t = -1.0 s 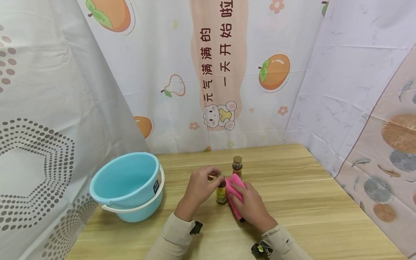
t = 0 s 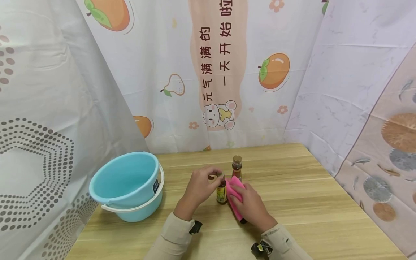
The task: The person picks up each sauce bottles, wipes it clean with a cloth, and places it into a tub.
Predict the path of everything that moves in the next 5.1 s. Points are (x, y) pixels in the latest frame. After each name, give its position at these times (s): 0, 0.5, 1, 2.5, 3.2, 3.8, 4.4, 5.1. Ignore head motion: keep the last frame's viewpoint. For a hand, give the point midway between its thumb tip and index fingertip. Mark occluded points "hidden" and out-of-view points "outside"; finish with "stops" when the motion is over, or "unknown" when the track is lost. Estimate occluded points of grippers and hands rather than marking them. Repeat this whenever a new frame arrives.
dark sauce bottle with yellow label: (222, 191) (221, 190) (221, 191) (172, 155) (143, 149) (141, 159) (144, 168) (145, 173)
left hand: (221, 177) (223, 179) (221, 179) (168, 137) (137, 130) (136, 145) (139, 155) (140, 164)

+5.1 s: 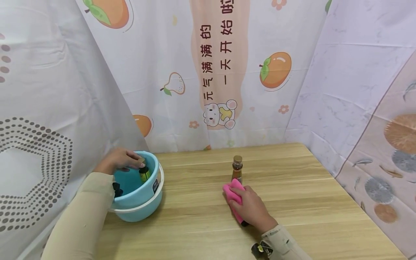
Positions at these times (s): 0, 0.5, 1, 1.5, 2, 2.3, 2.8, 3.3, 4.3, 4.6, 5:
brown sauce bottle with orange label: (237, 171) (237, 171) (237, 171) (237, 171) (237, 171) (237, 171) (237, 171) (238, 173) (228, 180) stops
pink cloth: (234, 197) (234, 197) (234, 197) (242, 197) (259, 190) (260, 183) (258, 173) (261, 176) (243, 174) (240, 178) (240, 184)
left hand: (139, 164) (140, 166) (139, 167) (139, 163) (163, 146) (190, 147) (230, 156) (240, 159) (229, 169) stops
right hand: (228, 197) (229, 197) (229, 197) (236, 196) (256, 187) (257, 179) (253, 169) (258, 171) (240, 169) (237, 174) (235, 180)

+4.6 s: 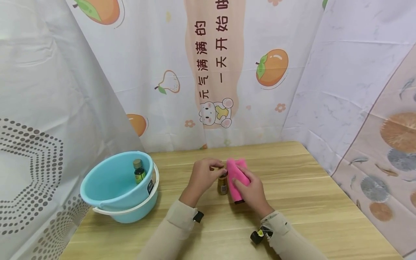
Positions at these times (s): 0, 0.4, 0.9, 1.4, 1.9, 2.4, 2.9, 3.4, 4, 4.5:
pink cloth: (237, 178) (236, 184) (236, 188) (235, 188) (236, 185) (236, 180) (235, 185) (235, 189) (235, 184) (235, 182)
right hand: (234, 174) (231, 180) (231, 185) (230, 185) (230, 182) (231, 178) (230, 183) (231, 187) (230, 182) (230, 180)

